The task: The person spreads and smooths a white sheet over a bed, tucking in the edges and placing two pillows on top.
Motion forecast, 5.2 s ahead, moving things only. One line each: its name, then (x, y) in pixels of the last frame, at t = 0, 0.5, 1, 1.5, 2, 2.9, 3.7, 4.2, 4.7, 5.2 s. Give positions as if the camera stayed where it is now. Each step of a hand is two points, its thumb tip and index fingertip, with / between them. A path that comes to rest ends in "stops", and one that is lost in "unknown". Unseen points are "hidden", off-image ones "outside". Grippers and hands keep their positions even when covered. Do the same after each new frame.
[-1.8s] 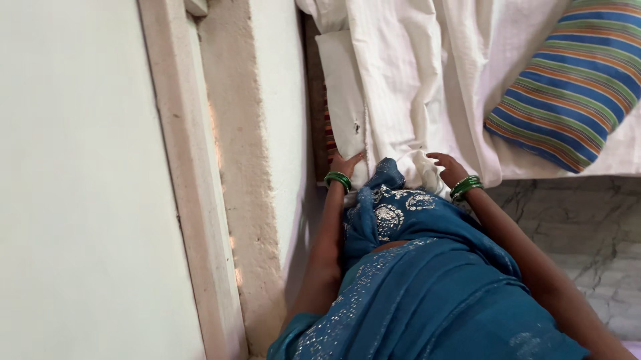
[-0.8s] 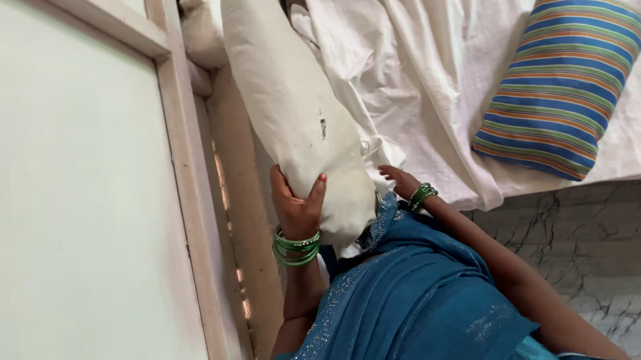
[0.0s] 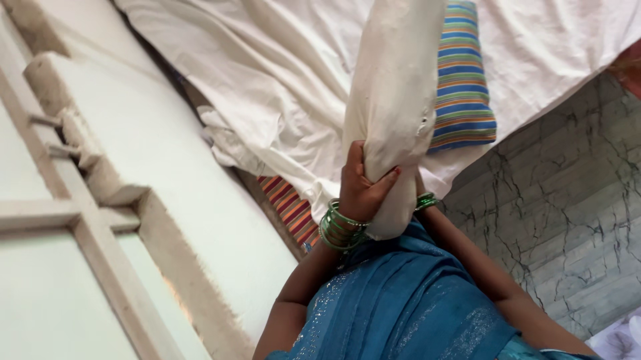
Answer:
white pillow: (396, 95) (461, 45) (440, 80) stops
crumpled white cloth: (228, 142) (228, 142) (228, 142) (228, 142) (228, 142) (228, 142) (228, 142) (228, 142) (214, 135) (213, 138)
left hand: (398, 169)/(379, 147) (414, 112)/(389, 77) (318, 242)/(308, 243) (333, 208)/(329, 202) (319, 223)/(317, 219) (302, 216)/(301, 213) (280, 191)/(280, 189) (255, 177)/(252, 177) (245, 150)/(242, 169) (245, 152)/(248, 160)
right hand: (396, 161)/(396, 141) (490, 102)/(501, 69) (407, 155)/(400, 134) (384, 168)/(368, 150) (378, 199)/(363, 185) (350, 205)/(334, 196) (342, 183)/(326, 169) (329, 184)/(314, 166) (338, 177)/(322, 162) (335, 171)/(320, 154)

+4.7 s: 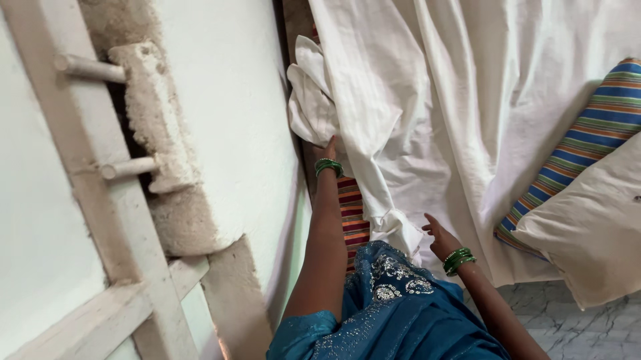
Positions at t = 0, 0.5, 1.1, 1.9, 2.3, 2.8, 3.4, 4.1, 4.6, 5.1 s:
crumpled white cloth: (311, 95) (318, 115) (294, 173) (331, 357) (499, 340) (407, 335) (513, 359) outside outside outside
left hand: (336, 129)/(314, 142) (341, 144)/(337, 151) (295, 186)/(291, 179) outside outside outside outside outside (476, 347)/(479, 333) (401, 269)/(397, 261)
right hand: (436, 243)/(426, 212) (441, 242)/(434, 208) (439, 270)/(432, 238) (444, 314)/(443, 284) (432, 334)/(454, 316) (402, 337)/(393, 317) outside/(566, 342) outside outside outside

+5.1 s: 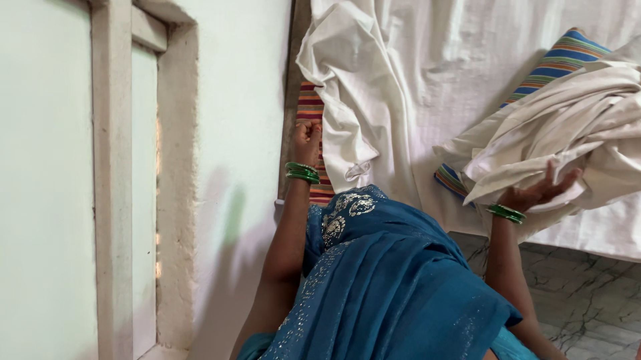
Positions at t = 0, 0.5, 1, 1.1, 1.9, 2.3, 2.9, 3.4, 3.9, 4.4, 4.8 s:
crumpled white cloth: (566, 135) (507, 163) (507, 163) (507, 163) hidden hidden hidden hidden hidden hidden hidden
large white bedsheet: (441, 80) (441, 80) (441, 80) (418, 105) (409, 135) (363, 123) (356, 123) (357, 126) (362, 129) (366, 131) (358, 128)
left hand: (320, 127)/(320, 121) (303, 159)/(294, 152) (304, 183)/(300, 180) (310, 186)/(301, 173) (307, 171)/(311, 147) (314, 172)/(310, 159) (308, 174)/(307, 159) (301, 146)/(296, 130) (264, 122)/(259, 100) (269, 133)/(267, 115) (267, 134)/(266, 115)
right hand: (519, 164)/(559, 156) (398, 182)/(380, 162) (367, 179)/(353, 164) (361, 175)/(348, 160) (340, 156)/(334, 148) (267, 152)/(260, 148) (269, 174)/(262, 174) (278, 187)/(269, 191) (289, 190)/(279, 197) (346, 174)/(333, 156) (381, 163)/(392, 141)

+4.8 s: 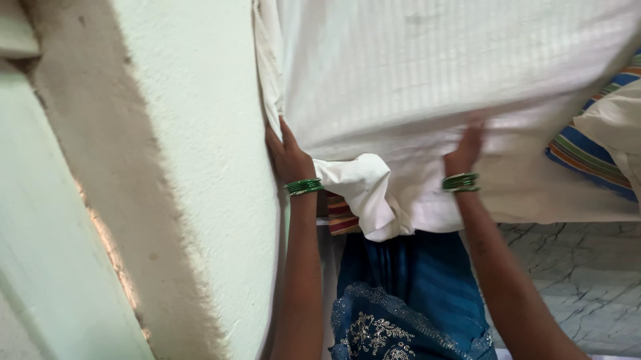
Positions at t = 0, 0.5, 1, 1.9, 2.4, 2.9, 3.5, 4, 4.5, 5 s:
large white bedsheet: (421, 100) (431, 116) (432, 134) (427, 143) (427, 143) (432, 156) (439, 161) (429, 174) (419, 176) (420, 178)
left hand: (285, 144)/(278, 115) (298, 142)/(287, 116) (300, 131)/(298, 111) (352, 181)/(327, 165) (332, 187)/(312, 175) (331, 195)/(323, 187) (324, 222)/(322, 207) (321, 229)/(307, 219) (314, 237)/(307, 225) (303, 248)/(298, 233)
right hand: (458, 145)/(474, 110) (345, 256)/(338, 239) (325, 289)/(306, 266) (412, 214)/(407, 184) (410, 210)/(408, 185) (408, 207)/(406, 183) (422, 221)/(407, 196) (383, 239)/(358, 225) (335, 262)/(321, 252) (350, 241)/(336, 241)

